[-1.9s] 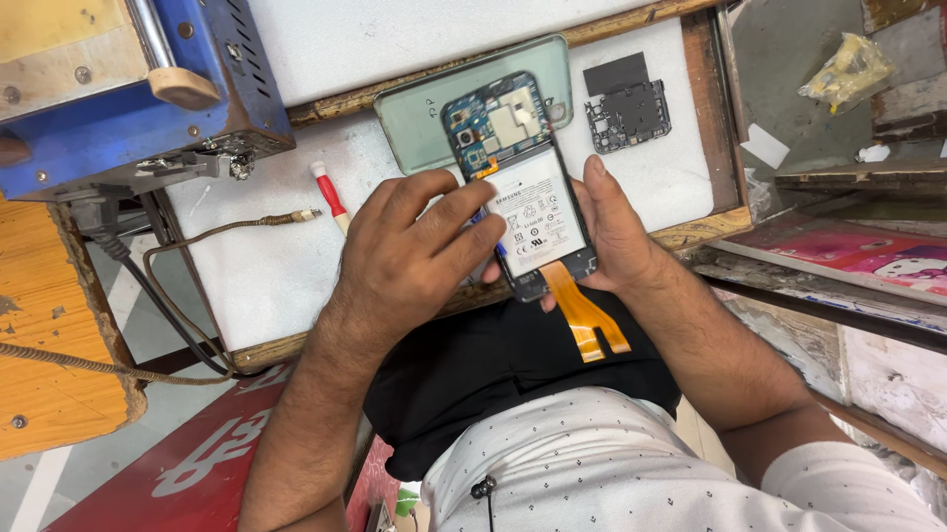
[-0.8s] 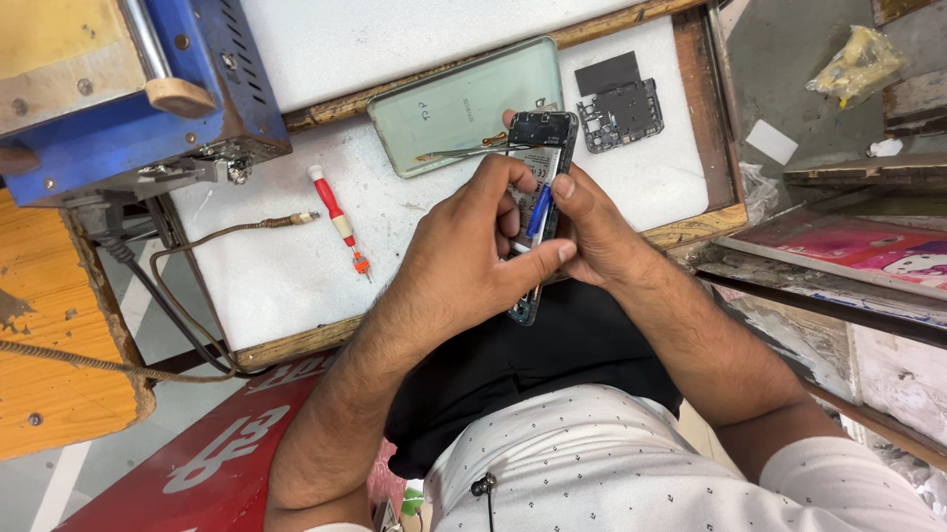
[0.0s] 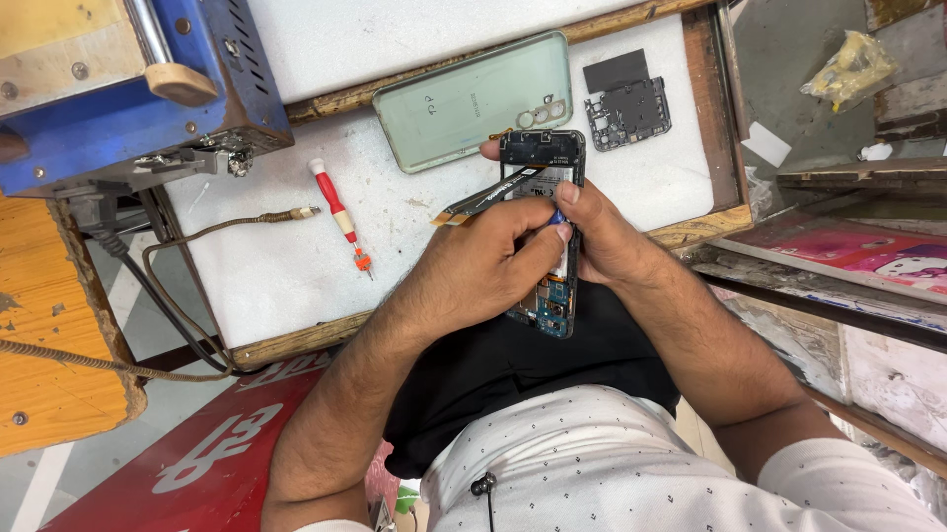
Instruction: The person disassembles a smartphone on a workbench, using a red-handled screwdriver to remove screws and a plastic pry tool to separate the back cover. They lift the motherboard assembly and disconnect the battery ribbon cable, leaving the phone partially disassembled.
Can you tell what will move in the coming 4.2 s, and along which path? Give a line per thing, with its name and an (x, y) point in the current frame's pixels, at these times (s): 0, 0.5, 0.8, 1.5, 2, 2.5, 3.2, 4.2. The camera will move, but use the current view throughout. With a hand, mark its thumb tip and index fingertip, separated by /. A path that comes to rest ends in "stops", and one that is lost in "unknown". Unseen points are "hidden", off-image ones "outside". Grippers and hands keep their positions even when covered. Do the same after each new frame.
opened smartphone with exposed battery: (545, 232) (547, 236) (546, 237) (561, 247) (512, 175) (519, 191) (522, 172) (535, 158)
left hand: (561, 236)/(557, 250) (558, 230)/(563, 248) (555, 230)/(549, 263) (551, 228)/(554, 200) (449, 193)/(441, 198) (455, 211)/(452, 213) (483, 211)/(477, 213) (482, 222)/(467, 211)
right hand: (565, 181)/(495, 153) (564, 184)/(496, 155) (562, 189)/(496, 157) (571, 164)/(499, 228) (612, 161)/(511, 197) (591, 186)/(530, 214) (534, 252)/(541, 138) (519, 232)/(552, 129)

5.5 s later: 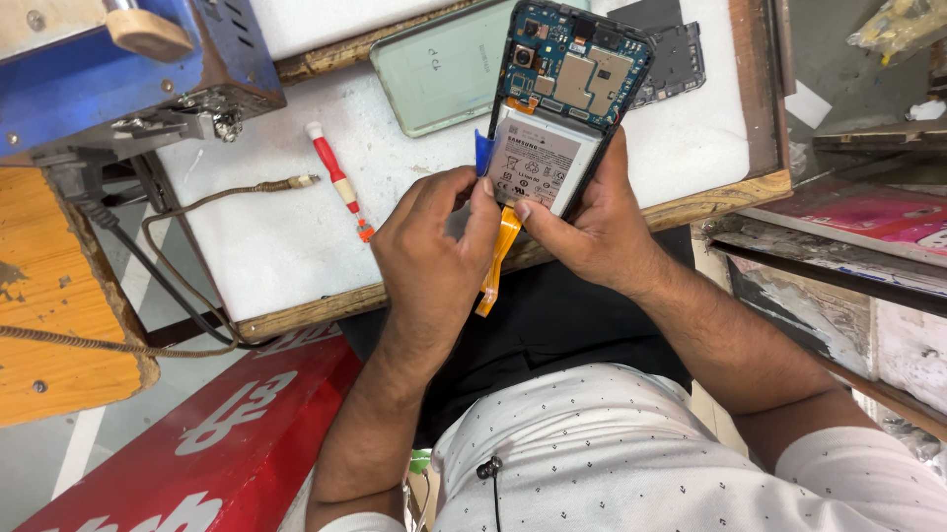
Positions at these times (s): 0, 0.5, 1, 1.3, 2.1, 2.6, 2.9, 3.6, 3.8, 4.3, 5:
opened smartphone with exposed battery: (556, 127) (562, 119) (571, 117) (559, 134) (573, 109) (556, 100) (552, 100) (451, 106) (447, 112) (446, 127) (445, 127)
left hand: (479, 187)/(470, 175) (485, 177)/(476, 160) (498, 175)/(480, 149) (491, 171)/(479, 159) (488, 169)/(470, 149) (477, 162)/(465, 143) (493, 177)/(471, 138) (490, 173)/(458, 123) (496, 184)/(460, 131) (509, 198)/(463, 147) (508, 195)/(462, 150)
right hand: (530, 211)/(568, 114) (529, 201)/(574, 106) (528, 194)/(580, 119) (522, 203)/(550, 150) (532, 198)/(578, 115) (526, 190)/(569, 102) (535, 193)/(584, 80) (561, 170)/(550, 129) (539, 176)/(542, 138) (534, 175)/(534, 143) (532, 180)/(532, 148)

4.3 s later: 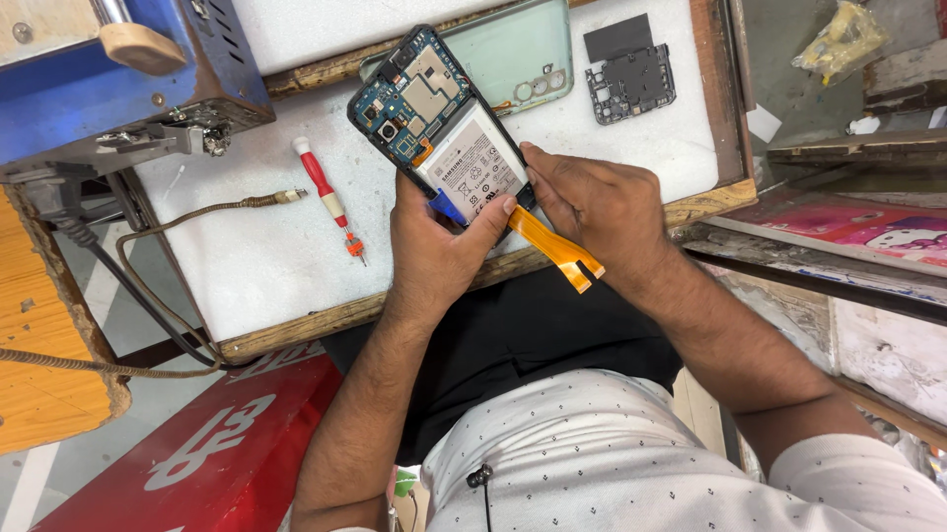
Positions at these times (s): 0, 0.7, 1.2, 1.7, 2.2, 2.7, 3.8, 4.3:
opened smartphone with exposed battery: (442, 133) (442, 133) (452, 139) (463, 146) stops
left hand: (505, 201)/(459, 152) (503, 199)/(457, 155) (511, 200)/(467, 157) (518, 206)/(476, 164) (519, 207)/(483, 168) (517, 203)/(478, 164) stops
right hand: (528, 179)/(528, 148) (527, 184)/(527, 153) (519, 145)/(524, 99) (512, 127)/(517, 117) (516, 126)/(518, 122) (517, 123)/(520, 123) (518, 117)/(522, 126) (512, 120)/(515, 123)

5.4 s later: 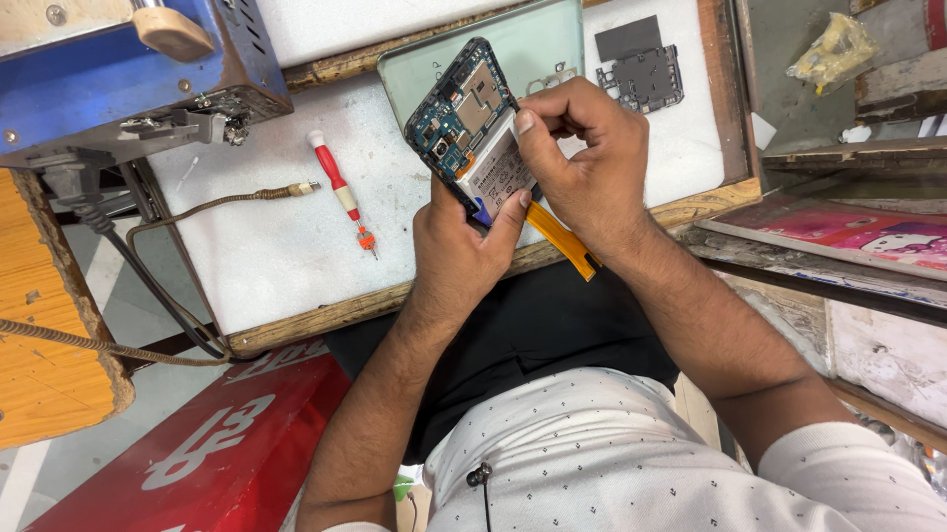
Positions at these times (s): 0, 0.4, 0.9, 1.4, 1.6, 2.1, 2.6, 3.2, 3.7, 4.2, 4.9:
opened smartphone with exposed battery: (473, 136) (474, 136) (477, 138) (481, 139) (497, 145) (500, 147) (500, 145) (498, 145) (501, 147) (497, 145) (491, 151)
right hand: (526, 115)/(525, 118) (528, 120)/(527, 114) (531, 116)/(529, 118) (528, 127)/(532, 119) (536, 143)/(539, 117) (547, 141)/(552, 130) (547, 146)/(554, 131) (549, 145)/(555, 130) (554, 143)/(560, 131) (555, 137)/(558, 122) (536, 131)/(534, 104)

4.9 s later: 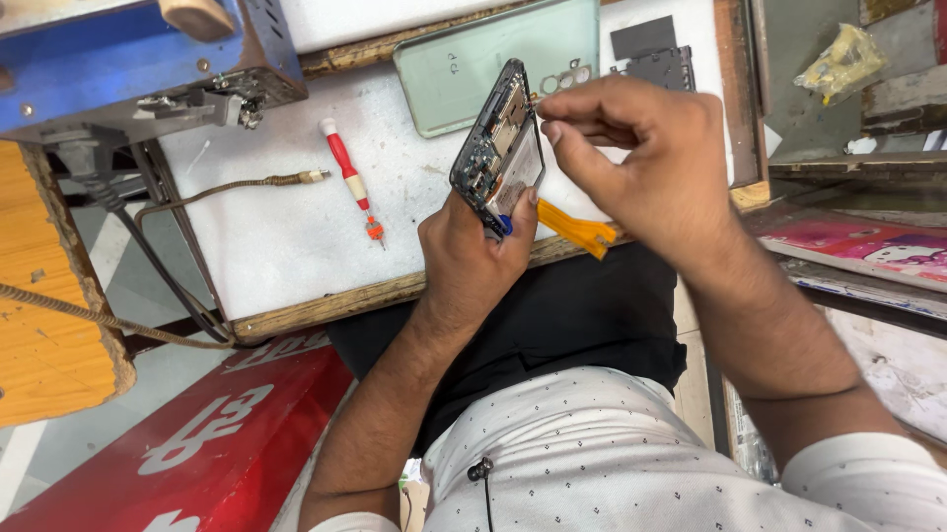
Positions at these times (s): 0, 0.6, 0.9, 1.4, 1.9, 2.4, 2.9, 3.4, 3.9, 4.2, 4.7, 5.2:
opened smartphone with exposed battery: (500, 148) (523, 160) (533, 162) (514, 154) (545, 157) (542, 143) (521, 139) (546, 140) (520, 136) (518, 135) (530, 127) (532, 132)
left hand: (529, 196)/(496, 165) (512, 203)/(498, 159) (510, 206)/(501, 159) (518, 190)/(493, 151) (522, 202)/(513, 156) (520, 202)/(509, 150) (517, 188)/(489, 148) (514, 202)/(508, 150) (515, 185)/(490, 146) (515, 188)/(491, 146) (512, 192)/(495, 143) (515, 194)/(500, 150)
right hand: (547, 128)/(546, 101) (533, 146)/(551, 140) (540, 143)/(561, 145) (564, 145)/(567, 117) (549, 144)/(575, 144) (558, 137)/(575, 135) (588, 105)/(587, 89) (553, 134)/(576, 140) (554, 123)/(558, 115) (546, 134)/(553, 130) (552, 115)/(562, 113) (546, 134)/(556, 126)

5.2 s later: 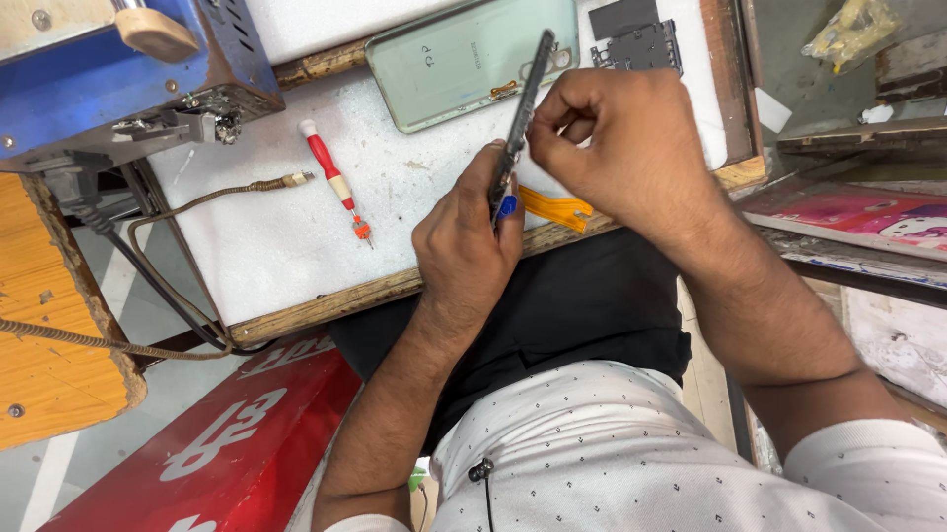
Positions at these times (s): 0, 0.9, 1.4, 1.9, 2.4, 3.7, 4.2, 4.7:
opened smartphone with exposed battery: (521, 126) (516, 123) (501, 123) (500, 121) (503, 123) (522, 120) stops
right hand: (536, 128)/(546, 119) (534, 131)/(539, 125) (537, 130)/(546, 120) (529, 139)/(537, 139) (544, 138)/(541, 117) (535, 140)/(538, 134) (546, 147)/(545, 128) (529, 136)/(541, 136)

